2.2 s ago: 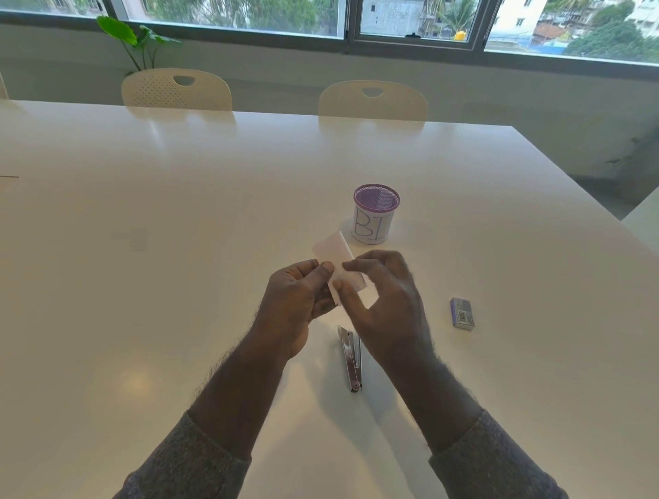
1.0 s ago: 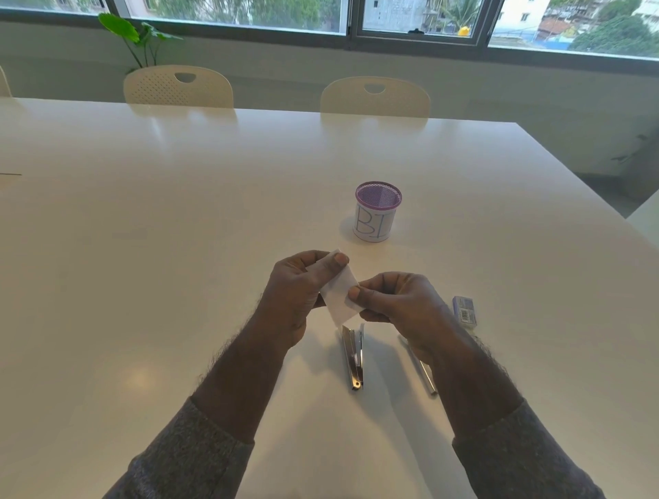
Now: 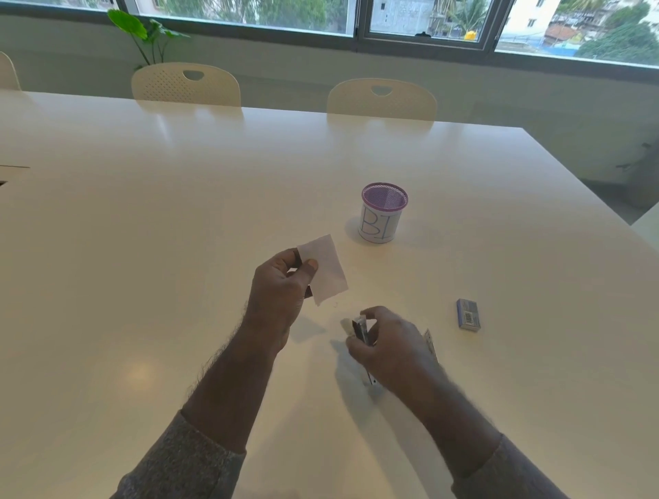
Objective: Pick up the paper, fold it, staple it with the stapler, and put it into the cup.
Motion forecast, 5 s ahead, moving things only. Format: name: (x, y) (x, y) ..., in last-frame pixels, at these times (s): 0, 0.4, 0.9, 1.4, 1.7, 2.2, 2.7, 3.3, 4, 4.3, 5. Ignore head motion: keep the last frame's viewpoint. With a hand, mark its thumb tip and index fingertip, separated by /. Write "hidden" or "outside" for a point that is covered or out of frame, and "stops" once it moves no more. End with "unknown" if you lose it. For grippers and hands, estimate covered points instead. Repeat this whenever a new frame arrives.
small folded white paper: (323, 269) (340, 272) (343, 277) (353, 286) (357, 288) (358, 288) (357, 292) (320, 265) (335, 240) (363, 226) (347, 200)
small metal stapler: (364, 345) (381, 283) (385, 289) (376, 298) (370, 300) (370, 297) (366, 297) (367, 342) (366, 365) stops
left hand: (311, 262)/(315, 251) (331, 260)/(332, 247) (334, 266)/(340, 251) (345, 275)/(353, 263) (347, 278)/(357, 264) (346, 278)/(359, 263) (344, 281)/(356, 271) (305, 264)/(298, 252) (310, 239)/(310, 236) (332, 224)/(329, 216) (322, 192)/(333, 183)
right hand: (350, 332)/(357, 319) (371, 284)/(366, 276) (373, 296)/(364, 283) (363, 301)/(363, 301) (359, 299)/(362, 302) (361, 294)/(360, 299) (355, 294)/(356, 303) (348, 334)/(365, 334) (375, 265)/(372, 273) (391, 229)/(386, 220) (389, 217)/(394, 189)

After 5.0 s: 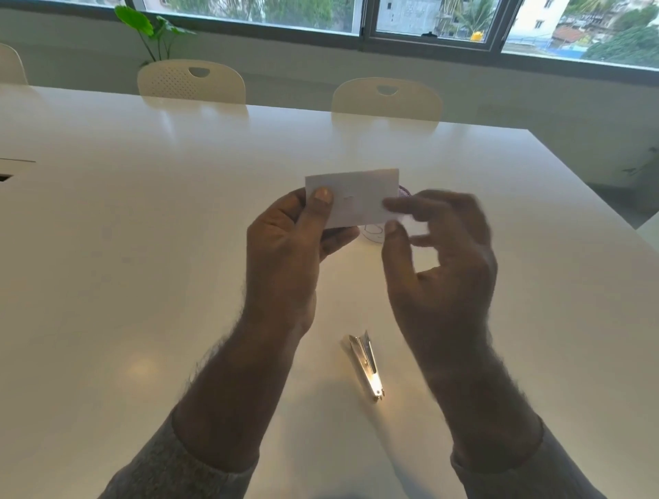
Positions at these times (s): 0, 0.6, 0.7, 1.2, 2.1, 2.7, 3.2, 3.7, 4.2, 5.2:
small folded white paper: (352, 199) (372, 212) (375, 213) (407, 199) (366, 240) (399, 185) hidden hidden hidden hidden
left hand: (327, 190)/(338, 181) (345, 198)/(347, 193) (343, 197)/(350, 196) (354, 204)/(350, 178) (338, 221)/(358, 221) (316, 298)/(304, 269) stops
right hand: (394, 216)/(399, 188) (408, 208)/(396, 222) (411, 212)/(402, 229) (427, 206)/(429, 195) (388, 233)/(380, 231) (418, 175)/(412, 174) (399, 196)/(392, 200) (339, 301)/(332, 295) (338, 299)/(338, 301) (398, 194)/(400, 197)

